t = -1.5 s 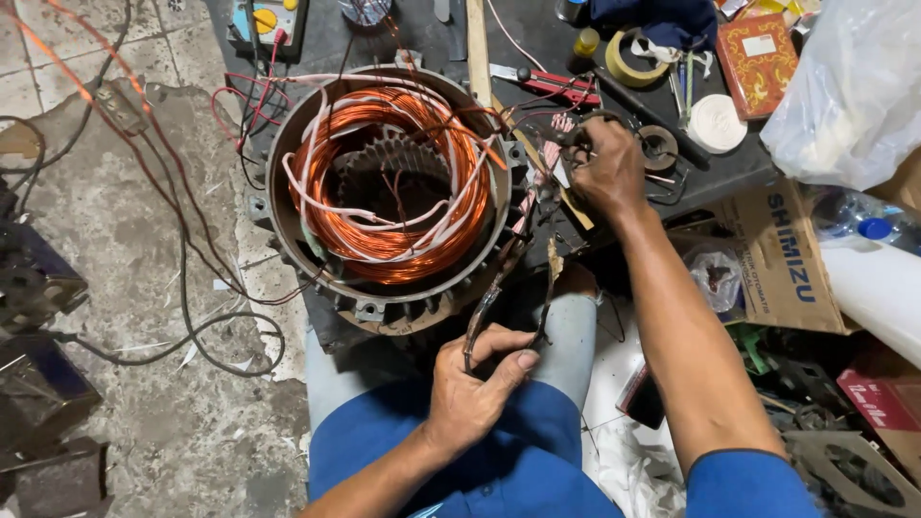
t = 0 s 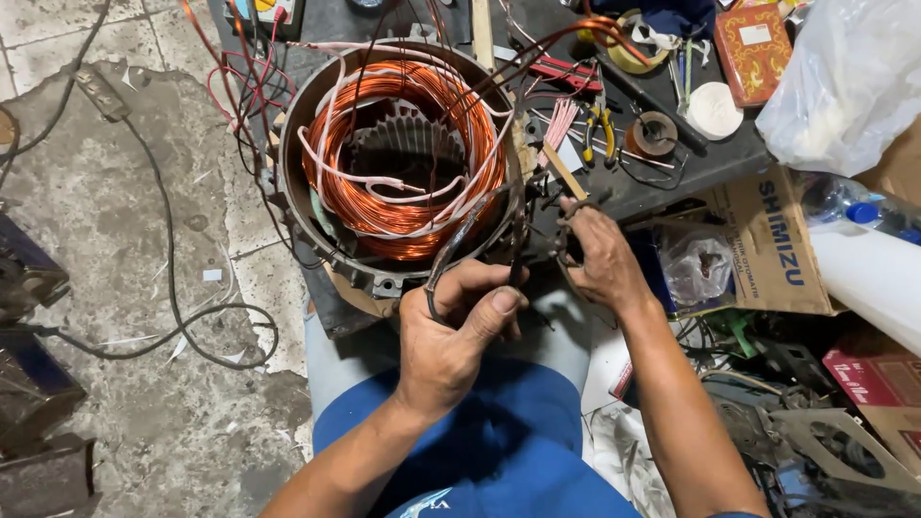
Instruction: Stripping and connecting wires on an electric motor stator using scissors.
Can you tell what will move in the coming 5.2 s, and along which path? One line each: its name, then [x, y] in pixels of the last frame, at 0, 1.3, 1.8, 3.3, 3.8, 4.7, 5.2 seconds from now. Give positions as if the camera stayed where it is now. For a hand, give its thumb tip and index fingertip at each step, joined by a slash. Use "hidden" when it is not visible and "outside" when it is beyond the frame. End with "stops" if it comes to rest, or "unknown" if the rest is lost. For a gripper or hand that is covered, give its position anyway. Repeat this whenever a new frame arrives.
large dark metal scissors: [564, 230] [693, 262] [711, 266] [675, 253] [666, 261] [715, 251] [688, 273]
dark sleeved lead wire: [482, 273] [613, 268] [614, 269] [600, 255] stops
left hand: [513, 295]/[517, 277] [613, 296]/[604, 275] [605, 282]/[606, 266] [587, 257]/[593, 259] [586, 263]/[592, 263] [599, 267]/[609, 264] [592, 257]/[608, 251]
right hand: [557, 254]/[554, 222] [635, 253]/[642, 243] [613, 272]/[636, 258] [596, 264]/[620, 255] [604, 269]/[620, 262] [632, 253]/[636, 246] [611, 260]/[632, 254]

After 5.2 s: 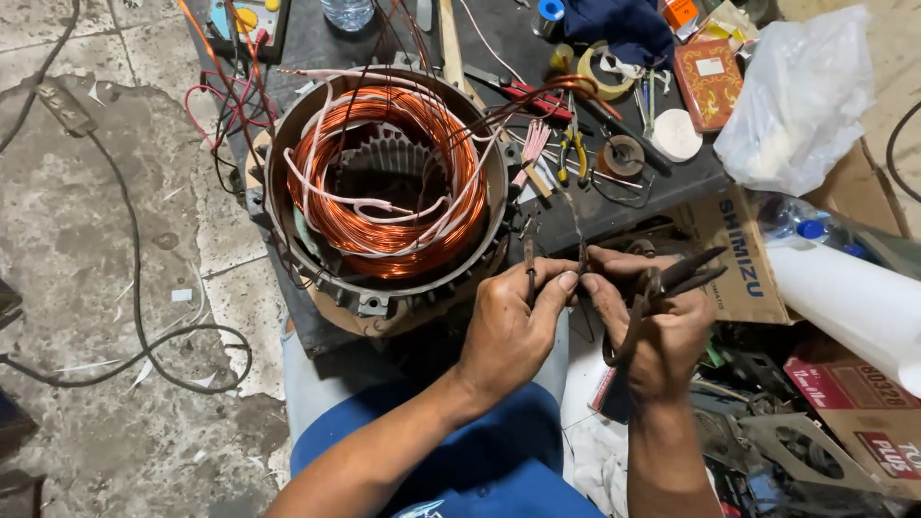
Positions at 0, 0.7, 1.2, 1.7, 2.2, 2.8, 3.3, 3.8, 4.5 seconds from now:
large dark metal scissors: [655, 285] [675, 252] [676, 255] [691, 244] [695, 249] [667, 255] [671, 252] [692, 251] [708, 273]
left hand: [566, 270]/[581, 265] [572, 287]/[583, 275] [585, 280]/[582, 275] [577, 271]/[584, 269] [571, 282]/[579, 288] [589, 280]/[584, 269] [584, 274]/[587, 271] [582, 283]/[587, 285] [555, 266]/[574, 268]
right hand: [584, 273]/[604, 267] [587, 267]/[605, 256] [590, 266]/[606, 250] [601, 262]/[604, 257] [617, 268]/[623, 258] [580, 273]/[597, 254] [587, 270]/[604, 256] [605, 258]/[622, 244] [632, 279]/[636, 265]

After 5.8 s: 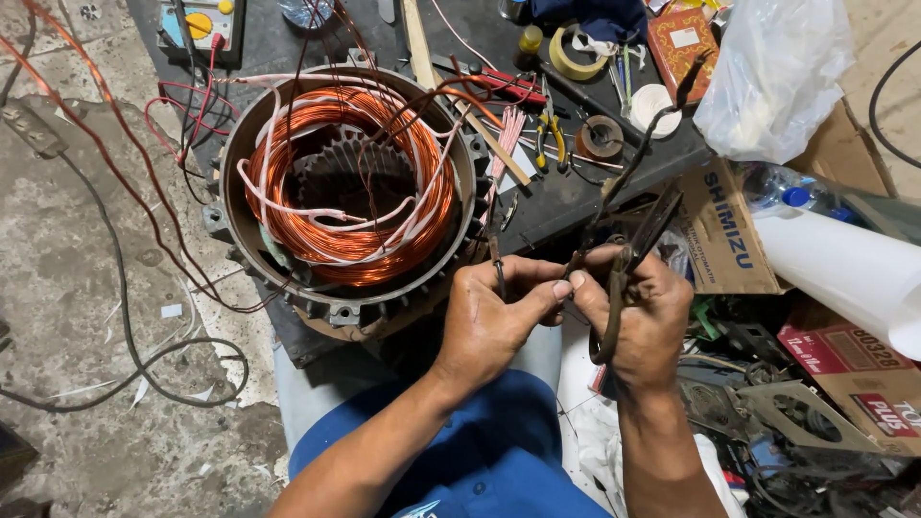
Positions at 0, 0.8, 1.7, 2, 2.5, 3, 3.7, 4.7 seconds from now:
large dark metal scissors: [629, 259] [677, 244] [671, 230] [696, 230] [693, 292] [722, 255] [716, 230] [683, 255]
dark sleeved lead wire: [573, 268] [565, 262] [583, 278] [586, 272] [572, 276] [593, 266] [584, 254] [573, 271]
left hand: [568, 287]/[564, 266] [555, 282]/[564, 259] [578, 288]/[582, 286] [571, 286]/[568, 272] [555, 265]/[560, 258] [565, 267]/[584, 256] [568, 285]/[572, 272] [556, 281]/[564, 277]
right hand: [568, 274]/[586, 256] [612, 264]/[616, 247] [593, 256]/[593, 263] [615, 240]/[616, 247] [594, 289]/[605, 282] [634, 255]/[634, 253] [634, 234]/[632, 242] [597, 256]/[606, 260]

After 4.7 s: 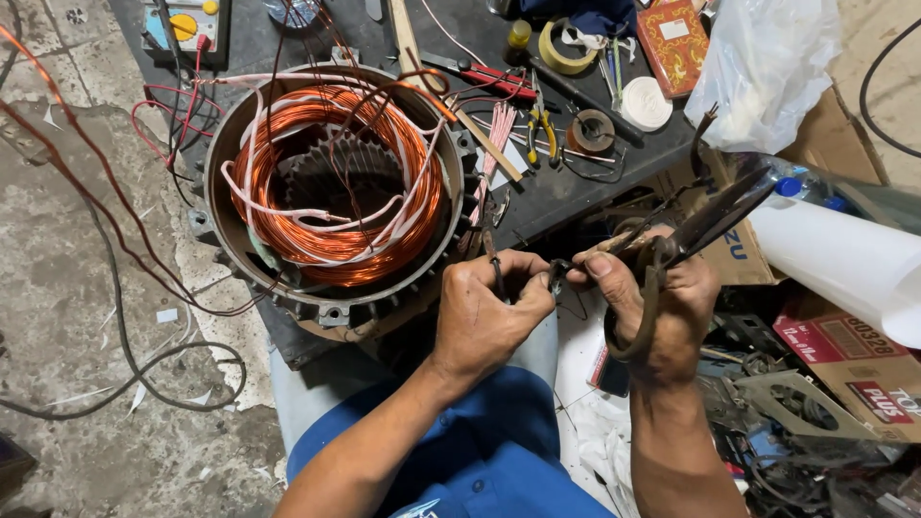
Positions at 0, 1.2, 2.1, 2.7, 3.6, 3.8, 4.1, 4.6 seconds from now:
large dark metal scissors: [669, 249] [709, 233] [661, 219] [588, 275] [576, 262] [570, 256] [559, 253] [559, 254]
dark sleeved lead wire: [561, 268] [583, 260] [548, 235] [554, 238] [550, 232] [546, 228] [538, 229] [538, 232]
left hand: [545, 278]/[552, 273] [571, 276]/[571, 262] [545, 249]/[549, 239] [546, 246]/[548, 236] [544, 236]/[545, 229] [540, 235]/[541, 231] [529, 235]/[534, 231] [530, 237]/[533, 235]
right hand: [584, 252]/[593, 256] [626, 235]/[633, 246] [629, 224]/[608, 244] [560, 309]/[597, 311] [550, 279]/[586, 297] [550, 274]/[581, 293] [543, 269]/[568, 292] [542, 272]/[575, 289]

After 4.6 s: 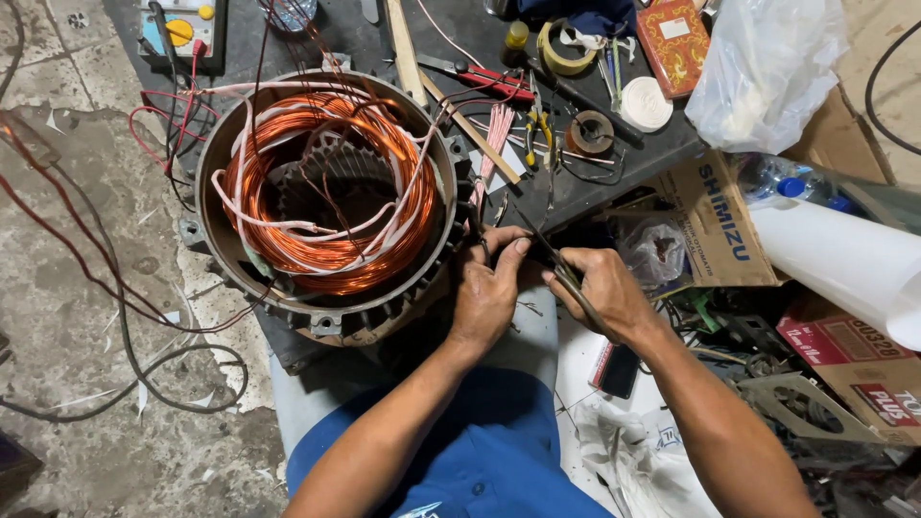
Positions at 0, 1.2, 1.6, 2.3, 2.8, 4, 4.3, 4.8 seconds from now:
large dark metal scissors: [554, 258] [555, 258] [549, 257] [550, 250] [600, 230] [574, 278] [597, 244] [504, 111]
dark sleeved lead wire: [532, 236] [528, 238] [525, 235] [529, 236] [544, 241] [541, 303] [537, 313] [496, 317]
left hand: [524, 242]/[527, 239] [523, 243]/[527, 242] [532, 250]/[535, 249] [523, 233]/[525, 231] [548, 253]/[551, 218] [549, 346]/[544, 352] [524, 347]/[522, 345] [494, 381]/[493, 349]
right hand: [537, 276]/[571, 293] [539, 274]/[572, 286] [536, 270]/[567, 283] [538, 264]/[566, 290] [539, 246]/[546, 231] [537, 299]/[541, 286] [551, 262]/[553, 263] [492, 116]/[507, 120]

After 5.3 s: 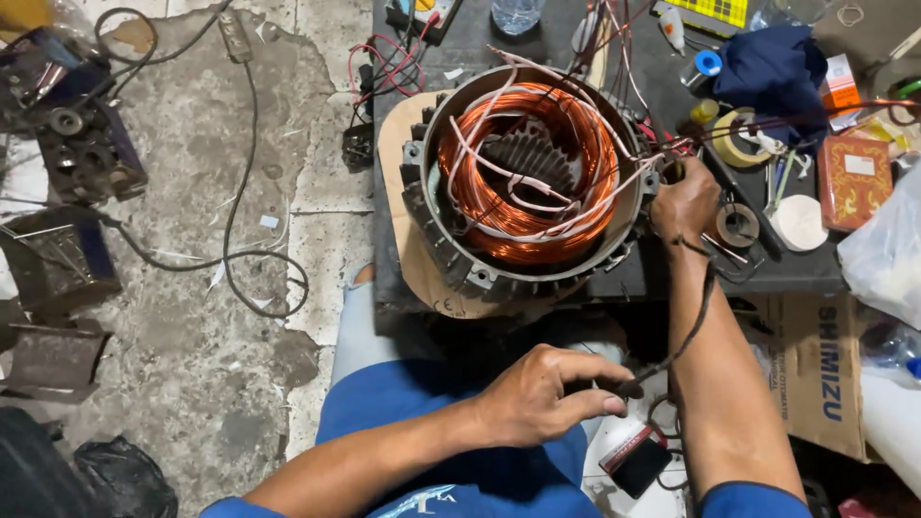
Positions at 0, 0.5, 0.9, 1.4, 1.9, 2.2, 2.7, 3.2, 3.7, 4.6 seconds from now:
large dark metal scissors: [665, 161] [731, 325] [713, 424] [813, 378] [812, 347] [806, 349] [817, 333] [785, 360] [757, 361] [706, 368]
dark sleeved lead wire: [682, 345] [710, 265] [703, 267] [702, 338] [694, 339] [691, 328] [712, 321] [722, 261] [698, 267] [681, 254]
left hand: [624, 407]/[632, 382] [676, 314]/[706, 300] [672, 309]/[708, 304] [651, 366]/[671, 369] [655, 381]/[651, 385] [669, 342]/[677, 334] [686, 346]/[681, 340] [714, 296]/[711, 286] [702, 295]/[694, 290] [685, 302]/[690, 293]
right hand: [658, 169]/[669, 168] [705, 320]/[718, 308] [680, 404]/[688, 403] [707, 342]/[718, 347] [708, 337]/[728, 336] [712, 309]/[736, 324] [724, 298]/[755, 311] [703, 316]/[715, 309] [693, 331]/[707, 323] [677, 378]/[718, 405]

